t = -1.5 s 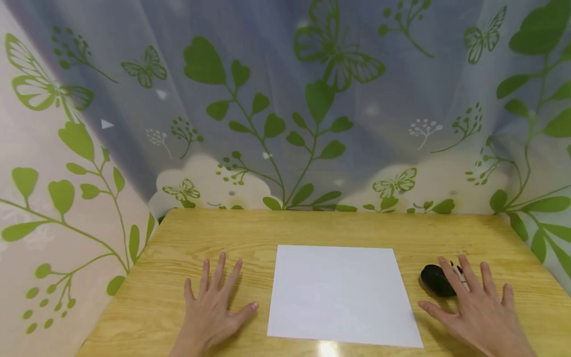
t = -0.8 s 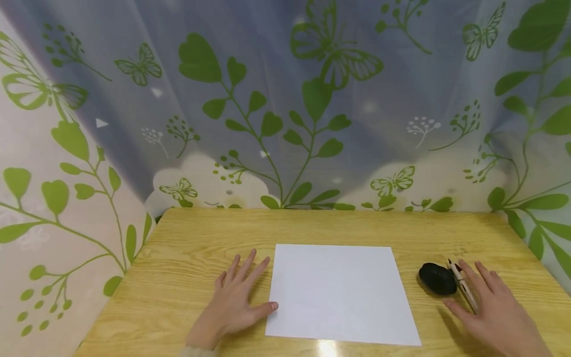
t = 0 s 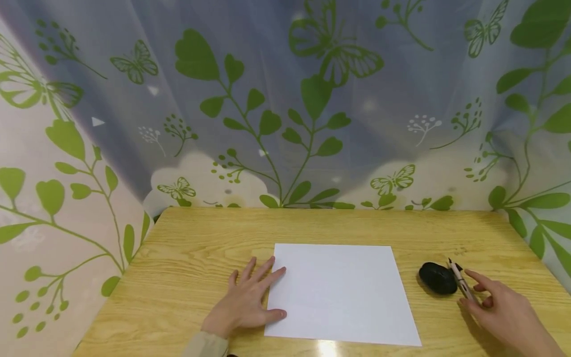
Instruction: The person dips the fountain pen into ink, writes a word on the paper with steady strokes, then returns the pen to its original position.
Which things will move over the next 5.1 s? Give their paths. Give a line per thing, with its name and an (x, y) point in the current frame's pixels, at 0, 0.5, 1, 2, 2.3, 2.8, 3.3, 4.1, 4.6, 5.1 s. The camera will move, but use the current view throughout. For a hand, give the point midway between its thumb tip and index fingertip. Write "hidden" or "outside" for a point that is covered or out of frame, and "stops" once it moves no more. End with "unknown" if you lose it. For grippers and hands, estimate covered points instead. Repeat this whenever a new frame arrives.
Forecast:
pale pink fountain pen: (462, 283) (461, 282) (460, 280) (472, 275) (465, 274) (459, 269) (454, 270) (462, 262) (484, 262) (489, 283)
right hand: (454, 279) (451, 279) (452, 276) (454, 266) (450, 264) (448, 263) (448, 265) (449, 259) (457, 257) (454, 266)

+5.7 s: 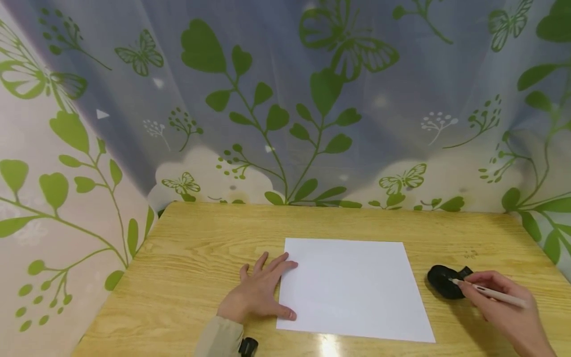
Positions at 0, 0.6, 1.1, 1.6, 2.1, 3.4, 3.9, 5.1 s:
pale pink fountain pen: (489, 293) (481, 293) (480, 293) (480, 293) (480, 293) (459, 283) (440, 280) (380, 269)
right hand: (451, 277) (446, 281) (445, 281) (445, 282) (446, 281) (424, 266) (406, 264) (355, 258)

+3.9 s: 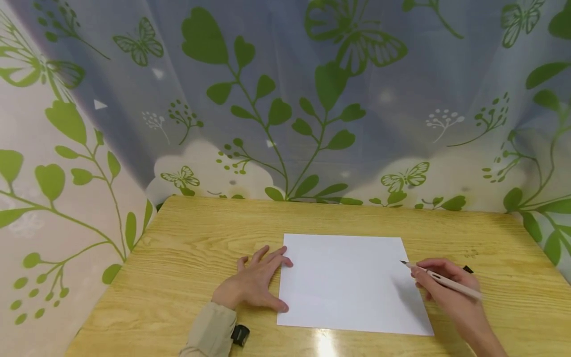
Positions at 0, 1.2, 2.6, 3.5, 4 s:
pale pink fountain pen: (441, 280) (380, 267) (332, 257) (321, 256) (320, 256)
right hand: (407, 263) (356, 256) (312, 254) (304, 255) (304, 255)

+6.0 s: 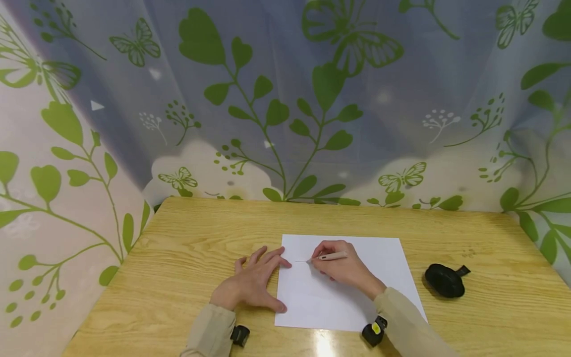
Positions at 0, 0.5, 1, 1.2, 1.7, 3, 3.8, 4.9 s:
pale pink fountain pen: (327, 257) (332, 257) (338, 258) (340, 257) (345, 258) (356, 259) (365, 260) (376, 259)
right hand: (311, 257) (315, 257) (320, 258) (322, 258) (326, 258) (337, 258) (345, 258) (354, 259)

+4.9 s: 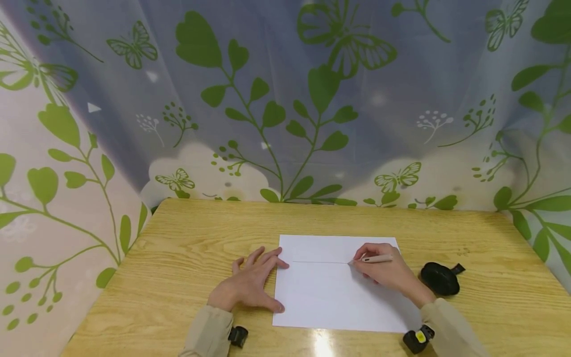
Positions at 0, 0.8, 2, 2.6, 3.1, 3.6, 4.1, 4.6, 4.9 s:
pale pink fountain pen: (372, 259) (382, 259) (393, 259) (400, 260) (402, 260) (404, 261) (408, 261) stops
right hand: (351, 258) (360, 258) (370, 259) (377, 258) (379, 259) (381, 259) (384, 260) stops

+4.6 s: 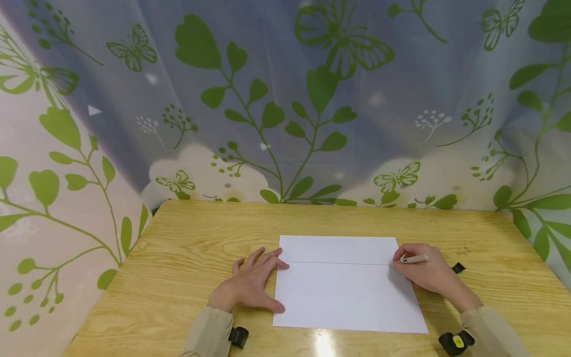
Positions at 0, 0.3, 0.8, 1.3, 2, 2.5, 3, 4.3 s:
pale pink fountain pen: (410, 260) (411, 260) (410, 259) (398, 253) (372, 244) (362, 239) stops
right hand: (386, 259) (386, 259) (384, 254) (373, 247) (350, 242) (342, 237) stops

